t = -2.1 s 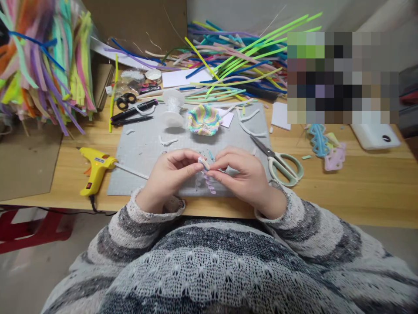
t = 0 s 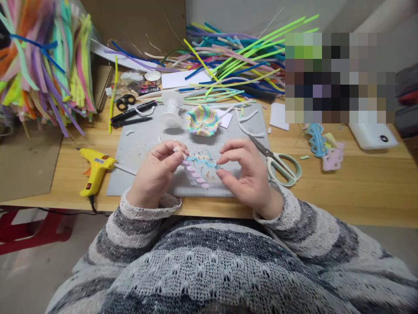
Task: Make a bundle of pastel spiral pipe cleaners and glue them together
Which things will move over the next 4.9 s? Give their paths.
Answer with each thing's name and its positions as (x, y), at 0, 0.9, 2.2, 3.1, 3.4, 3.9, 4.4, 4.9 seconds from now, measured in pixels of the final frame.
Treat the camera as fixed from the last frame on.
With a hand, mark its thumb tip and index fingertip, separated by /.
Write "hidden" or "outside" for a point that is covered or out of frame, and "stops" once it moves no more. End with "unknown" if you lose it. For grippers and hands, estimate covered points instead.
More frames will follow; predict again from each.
bundle of pastel spiral pipe cleaners: (195, 167) (195, 160) (203, 164) (196, 161) (210, 178) (209, 180) (211, 174) (206, 178)
left hand: (185, 153)/(182, 154) (181, 149)/(176, 150) (193, 159)/(188, 153) (185, 152)/(181, 150) (199, 177)/(198, 177) (199, 178)/(200, 179) (205, 170)/(202, 170) (208, 173)/(205, 172)
right hand: (219, 170)/(218, 167) (213, 160)/(212, 161) (206, 168)/(209, 165) (230, 143)/(221, 148) (237, 147)/(230, 150) (233, 151)/(229, 149) (206, 181)/(206, 172) (207, 172)/(209, 174)

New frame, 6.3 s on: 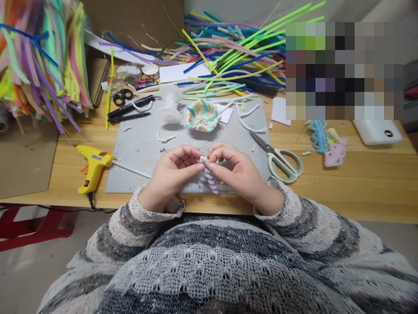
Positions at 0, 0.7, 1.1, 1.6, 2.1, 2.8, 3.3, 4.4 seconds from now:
bundle of pastel spiral pipe cleaners: (208, 175) (207, 177) (206, 177) (206, 175) (205, 174) (207, 174) (208, 176) (198, 167)
left hand: (206, 167)/(201, 158) (207, 167)/(201, 159) (207, 168)/(201, 159) (208, 166)/(202, 160) (213, 168)/(206, 165) (209, 162)/(202, 161) (210, 163)/(205, 164) (187, 152)/(184, 152)
right hand: (207, 165)/(211, 169) (206, 166)/(211, 170) (206, 167)/(210, 169) (207, 166)/(210, 168) (208, 167)/(211, 169) (210, 165)/(206, 163) (209, 164)/(200, 159) (230, 151)/(222, 146)

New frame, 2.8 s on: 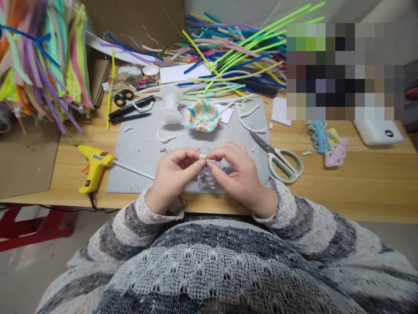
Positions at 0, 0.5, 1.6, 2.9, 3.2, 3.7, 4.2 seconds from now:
bundle of pastel spiral pipe cleaners: (207, 174) (208, 176) (198, 167) (187, 151) (191, 152) (199, 156) (201, 156)
short peach pipe cleaner piece: hidden hidden hidden (167, 145) (175, 149) (182, 154) (186, 152)
left hand: (209, 162)/(203, 161) (210, 163)/(205, 164) (188, 152)/(185, 152) (174, 148)/(171, 147) (182, 151)/(178, 149) (189, 155)/(188, 153) (191, 154)/(187, 154)
right hand: (210, 165)/(206, 163) (209, 165)/(200, 160) (230, 151)/(222, 146) (205, 171)/(206, 168) (207, 160)/(203, 165) (204, 167)/(203, 166) (206, 164)/(207, 162)

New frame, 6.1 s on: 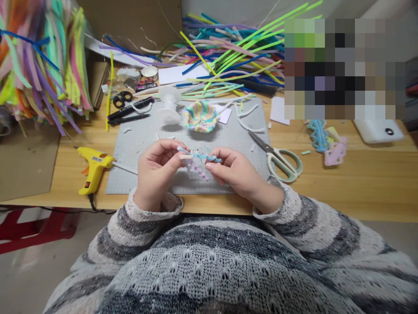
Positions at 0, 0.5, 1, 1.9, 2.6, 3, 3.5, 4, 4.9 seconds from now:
bundle of pastel spiral pipe cleaners: (199, 162) (174, 148) (189, 155) (192, 161) (197, 169) (197, 172) (196, 175) (199, 180) (200, 188)
short peach pipe cleaner piece: (186, 157) (201, 149) (215, 141) stops
short light blue pipe cleaner piece: hidden (209, 152) (214, 147) (224, 135) (218, 148) (217, 147) (212, 150) (200, 166) (201, 167)
left hand: (186, 155)/(183, 150) (155, 136)/(152, 139) (173, 145)/(171, 144) (176, 144)/(174, 145) (189, 152)/(185, 151) (192, 154)/(186, 155) (194, 153)/(185, 157) (199, 163)/(193, 161) (204, 169)/(199, 167)
right hand: (203, 166)/(208, 164) (231, 136)/(233, 137) (216, 155)/(218, 154) (225, 143)/(227, 147) (221, 161)/(224, 162) (222, 163)/(224, 161) (219, 163)/(220, 163) (208, 177)/(208, 176) (205, 181)/(208, 180)

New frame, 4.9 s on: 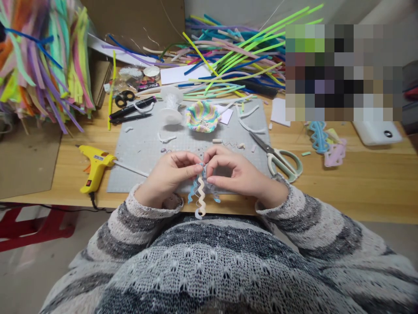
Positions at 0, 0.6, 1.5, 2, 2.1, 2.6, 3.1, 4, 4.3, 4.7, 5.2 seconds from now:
bundle of pastel spiral pipe cleaners: (202, 188) (201, 176) (208, 165) (210, 163) (212, 163) (211, 164) (212, 164) (213, 188) (208, 194) (204, 198) (229, 148)
short light blue pipe cleaner piece: (203, 167) (207, 159) (212, 149) (221, 142) (222, 141) (228, 144) (230, 156) hidden hidden (230, 162) hidden
left hand: (206, 169)/(201, 166) (201, 163)/(197, 163) (211, 156)/(209, 151) (208, 157)/(206, 147) (208, 157)/(205, 147) (212, 160)/(210, 145) (204, 157)/(204, 148) (210, 171)/(204, 168) (207, 173)/(201, 171) (200, 178)/(200, 173) (117, 171)/(85, 155)
right hand: (207, 181)/(209, 180) (215, 159)/(216, 162) (212, 158)/(213, 159) (221, 151)/(222, 153) (222, 150)/(224, 151) (230, 151)/(233, 154) (237, 158)/(236, 162) (212, 169)/(204, 173) (205, 181)/(198, 180) (203, 190)/(195, 187) (238, 136)/(229, 134)

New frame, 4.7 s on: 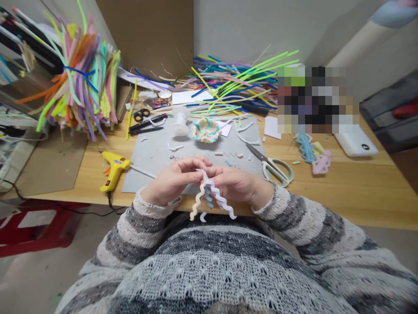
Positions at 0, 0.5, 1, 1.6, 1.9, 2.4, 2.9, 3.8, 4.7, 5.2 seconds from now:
bundle of pastel spiral pipe cleaners: (208, 192) (229, 154) (220, 160) (227, 160) (232, 159) (240, 156) (234, 152) (192, 174) (172, 173) (186, 158)
yellow hot glue gun: (115, 168) (115, 166) (88, 155) (160, 168) (173, 150) (178, 141) (149, 152) (103, 171) stops
short lilac pipe cleaner piece: (194, 163) (194, 163) (194, 163) (194, 163) (194, 163) (194, 163) (194, 163) hidden hidden (222, 132)
left hand: (206, 175)/(205, 173) (133, 173)/(108, 159) (105, 166)/(109, 160) (155, 162)/(170, 164) (171, 140)/(187, 154) (178, 138)/(190, 151) unknown
right hand: (208, 185)/(201, 183) (235, 144)/(229, 143) (225, 155)/(224, 151) (229, 151)/(224, 149) (229, 148)/(225, 150) (234, 142)/(233, 147) (234, 141)/(233, 141) (196, 167)/(195, 168) (194, 164)/(195, 163) (228, 136)/(222, 131)

